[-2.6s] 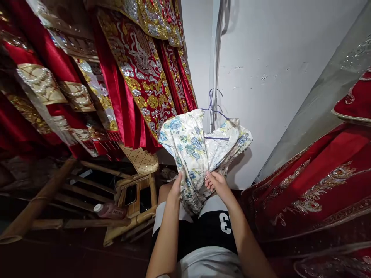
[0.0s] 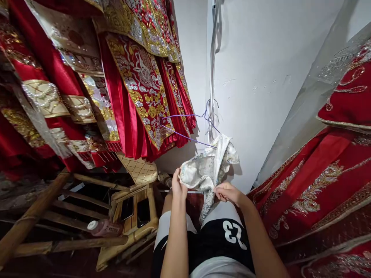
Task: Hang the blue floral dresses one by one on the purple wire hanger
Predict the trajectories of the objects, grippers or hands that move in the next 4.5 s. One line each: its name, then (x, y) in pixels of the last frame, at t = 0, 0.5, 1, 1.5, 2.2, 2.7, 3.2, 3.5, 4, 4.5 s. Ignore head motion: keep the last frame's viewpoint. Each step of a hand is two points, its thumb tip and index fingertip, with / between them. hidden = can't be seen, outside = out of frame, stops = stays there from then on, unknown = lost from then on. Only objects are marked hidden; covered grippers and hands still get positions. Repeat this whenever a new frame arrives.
blue floral dress: (210, 171) (225, 187) (210, 184) (205, 176) (211, 163) (216, 160) (205, 165) (211, 156) (174, 186) (203, 164)
purple wire hanger: (194, 127) (194, 127) (194, 127) (194, 127) (194, 127) (194, 127) (194, 127) (205, 116) (164, 156) (214, 121)
left hand: (179, 168)/(182, 171) (229, 187)/(231, 185) (199, 186)/(192, 187) (181, 171)/(177, 171) (187, 134)/(188, 133) unknown

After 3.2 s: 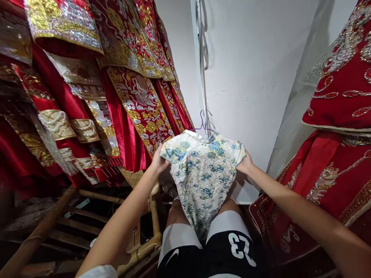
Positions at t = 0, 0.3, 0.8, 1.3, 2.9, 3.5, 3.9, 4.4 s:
blue floral dress: (203, 174) (209, 164) (169, 197) (201, 172) (203, 167) (207, 165) (208, 171) (208, 171)
purple wire hanger: (204, 130) (199, 126) (161, 167) (208, 129) (202, 136) stops
left hand: (171, 142)/(178, 148) (178, 139)/(178, 142) (161, 126)/(181, 134) (183, 150)/(193, 158) (204, 190)/(199, 181) (214, 197)/(215, 198) (210, 190)/(210, 193) (200, 132)/(203, 135)
right hand: (228, 146)/(222, 146) (244, 118)/(226, 124) (198, 180)/(185, 149) (227, 144)/(232, 124) (211, 184)/(213, 195) (214, 171)/(219, 176) (207, 134)/(210, 138) (209, 147)/(212, 156)

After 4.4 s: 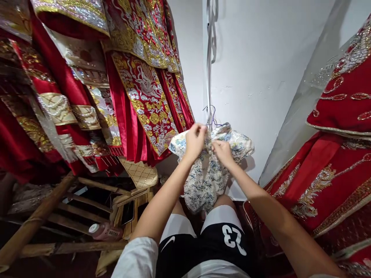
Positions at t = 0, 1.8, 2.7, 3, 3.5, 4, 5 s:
blue floral dress: (209, 166) (209, 167) (212, 185) (208, 183) (197, 175) (205, 161) (217, 163)
left hand: (204, 126)/(206, 130) (179, 150)/(180, 151) (203, 175)/(212, 170) (204, 188)/(208, 194) (177, 164)/(177, 166) (185, 141)/(187, 136) (188, 133)/(189, 132)
right hand: (210, 143)/(214, 151) (220, 171)/(218, 181) unknown

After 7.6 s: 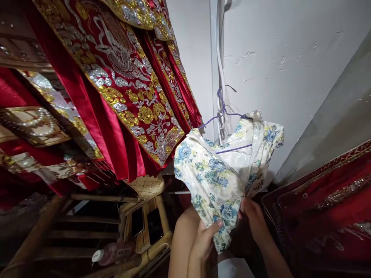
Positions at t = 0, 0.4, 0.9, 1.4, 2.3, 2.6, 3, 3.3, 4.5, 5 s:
blue floral dress: (223, 179) (214, 178) (244, 173) (235, 169) (232, 169) (242, 169) (236, 152) (235, 154) (233, 208) (229, 184)
right hand: (241, 196)/(241, 214) (238, 193)/(243, 207) (238, 215)/(243, 230) (242, 201)/(242, 215) (234, 129)/(232, 136) (235, 135)/(236, 145) (237, 150)/(245, 158) (236, 178)/(246, 187) (226, 173)/(235, 183) (236, 141)/(229, 135)

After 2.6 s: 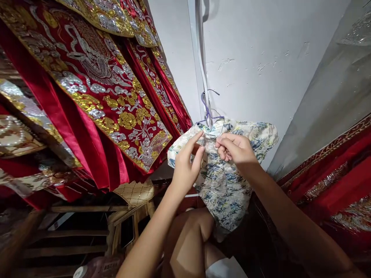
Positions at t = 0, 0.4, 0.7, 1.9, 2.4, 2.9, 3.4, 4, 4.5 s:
blue floral dress: (223, 171) (219, 154) (222, 157) (216, 211) (214, 187) (210, 186) (214, 177) (216, 173) (218, 170)
left hand: (204, 151)/(205, 140) (168, 133)/(171, 136) (174, 161)/(175, 161) (208, 194)/(207, 173) (194, 191)/(185, 206) (176, 186)/(183, 178) (187, 140)/(191, 133) unknown
right hand: (215, 139)/(217, 149) (221, 153)/(229, 161) (221, 180)/(230, 189) (210, 176)/(218, 186) (221, 144)/(214, 138) (240, 155)/(232, 151) (244, 156)/(234, 146) unknown

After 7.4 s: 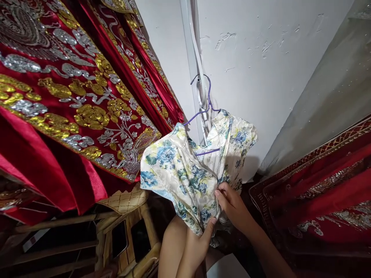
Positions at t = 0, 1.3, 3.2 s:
blue floral dress: (200, 174) (214, 161) (226, 211)
left hand: (214, 219)/(211, 205) (217, 189)/(222, 185) (198, 185)/(208, 167)
right hand: (215, 192)/(221, 200) (219, 142)/(219, 152) unknown

